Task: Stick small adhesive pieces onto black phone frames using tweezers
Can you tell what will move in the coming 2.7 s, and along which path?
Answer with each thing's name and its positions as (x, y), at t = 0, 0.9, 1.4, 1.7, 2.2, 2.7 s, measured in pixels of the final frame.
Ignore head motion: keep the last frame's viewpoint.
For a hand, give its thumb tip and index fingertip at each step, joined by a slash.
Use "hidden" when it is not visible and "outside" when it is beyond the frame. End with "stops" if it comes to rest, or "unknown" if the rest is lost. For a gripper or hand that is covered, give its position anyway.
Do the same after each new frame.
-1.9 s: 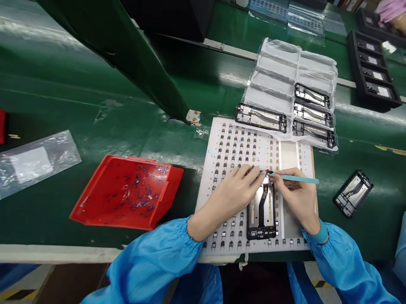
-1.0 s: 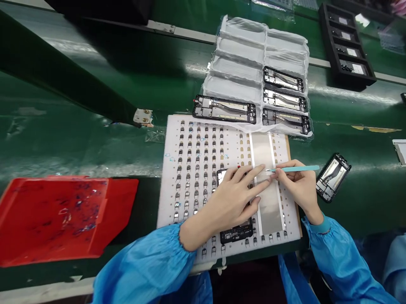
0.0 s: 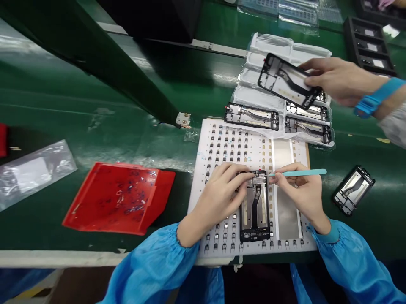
teal tweezers: (299, 173) (286, 170) (286, 174) (285, 176) (284, 177) (321, 177)
left hand: (246, 182)/(256, 177) (246, 181)/(259, 171) (246, 180)/(258, 171) (246, 180)/(258, 171) (245, 179)/(258, 172) (249, 191)/(266, 189)
right hand: (276, 174)/(277, 175) (265, 172)/(267, 173) (265, 176)/(265, 176) (265, 178)/(263, 178) (265, 178)/(262, 177) (301, 170)/(298, 171)

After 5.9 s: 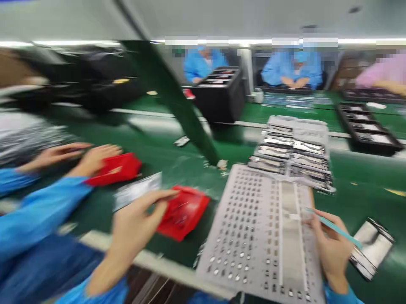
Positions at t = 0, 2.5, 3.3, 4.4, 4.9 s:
teal tweezers: (334, 227) (319, 226) (276, 204) (270, 214) (261, 194)
right hand: (311, 216)/(312, 214) (293, 219)/(296, 217) (258, 205)/(264, 207) (253, 215)/(254, 216) (245, 195)/(249, 195)

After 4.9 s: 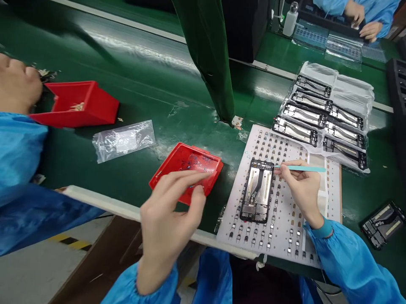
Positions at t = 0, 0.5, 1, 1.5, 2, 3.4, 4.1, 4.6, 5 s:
teal tweezers: (301, 169) (301, 167) (335, 185) (327, 189) (313, 191) (347, 195) (342, 196) (312, 188) (312, 188)
black phone frame: (258, 191) (258, 191) (263, 184) (282, 221) (278, 219) (280, 218) (284, 216) (278, 218) (278, 219)
left hand: (203, 182)/(213, 180) (230, 194)/(242, 208) (266, 195)/(254, 172) (286, 238)/(299, 246) (263, 197)/(277, 190) (306, 208)/(317, 196) (276, 197)/(287, 192) (267, 193)/(277, 188) (268, 192)/(279, 187)
right hand: (281, 166)/(282, 167) (281, 163)/(283, 163) (313, 176)/(314, 178) (304, 185)/(305, 185) (292, 188)/(293, 190) (327, 189)/(327, 191) (315, 195)/(316, 195) (291, 189)/(292, 188) (290, 188)/(291, 188)

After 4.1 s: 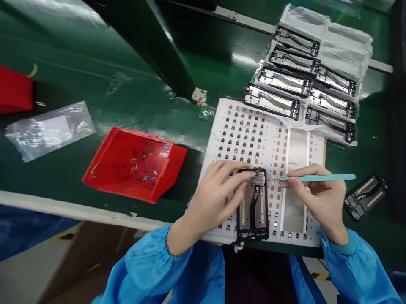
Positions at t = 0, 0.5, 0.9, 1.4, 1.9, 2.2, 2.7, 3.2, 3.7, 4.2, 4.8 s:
teal tweezers: (318, 177) (288, 169) (288, 169) (287, 173) (285, 177) (285, 176) (327, 185) (357, 199) (378, 210) outside outside
black phone frame: (252, 204) (248, 205) (249, 206) (250, 207) (251, 207) (251, 207) (254, 207) (254, 201) (348, 61) (341, 60) (341, 60)
left hand: (246, 183)/(259, 176) (239, 179)/(250, 172) (240, 178)/(253, 171) (240, 177)/(254, 171) (241, 178)/(254, 171) (241, 177)/(254, 172) (239, 182)/(257, 174) (262, 204)/(267, 201) (333, 71)/(340, 55) (367, 115)/(373, 104) (370, 217)/(371, 178)
right hand: (288, 178)/(290, 177) (265, 172)/(266, 172) (264, 171)/(266, 171) (265, 175)/(264, 174) (264, 177)/(260, 176) (264, 177)/(261, 178) (298, 181)/(296, 181) (338, 190)/(328, 189) unknown

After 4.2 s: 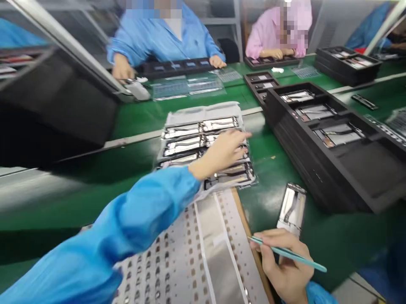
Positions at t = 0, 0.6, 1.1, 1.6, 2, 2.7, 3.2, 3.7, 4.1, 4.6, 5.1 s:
teal tweezers: (289, 254) outside (231, 265) (185, 239) (176, 244) (139, 297) (150, 261) (153, 257) (153, 257) (232, 231) (234, 230)
black phone frame: (292, 211) (298, 204) outside outside outside outside outside outside outside outside outside
left hand: (249, 152)/(251, 140) (316, 226)/(292, 190) outside/(203, 300) outside/(160, 292) outside/(134, 282) outside outside outside outside/(134, 286) outside/(149, 279) (202, 278)/(218, 251)
right hand: (263, 248)/(261, 250) outside (202, 283)/(214, 268) (159, 259)/(177, 248) (151, 264)/(172, 251) outside (125, 287)/(143, 274) (134, 281)/(144, 273) (130, 283)/(146, 272) (214, 236)/(223, 232) (213, 241)/(223, 235)

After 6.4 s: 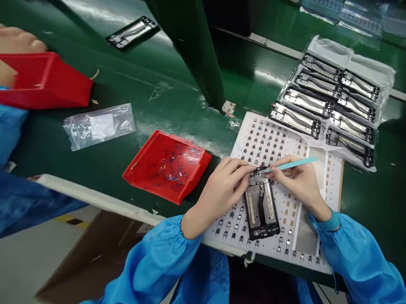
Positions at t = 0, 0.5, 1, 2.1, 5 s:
teal tweezers: (294, 164) (288, 163) (289, 166) (306, 174) hidden
black phone frame: (261, 203) (258, 204) (259, 204) (259, 209) (345, 48)
left hand: (246, 174)/(257, 169) (247, 174)/(258, 168) (248, 174)/(259, 170) (248, 183)/(264, 175) (166, 72)/(154, 61)
right hand: (269, 170)/(271, 169) (265, 167)/(269, 166) (267, 170)/(269, 169) (285, 172)/(283, 172) unknown

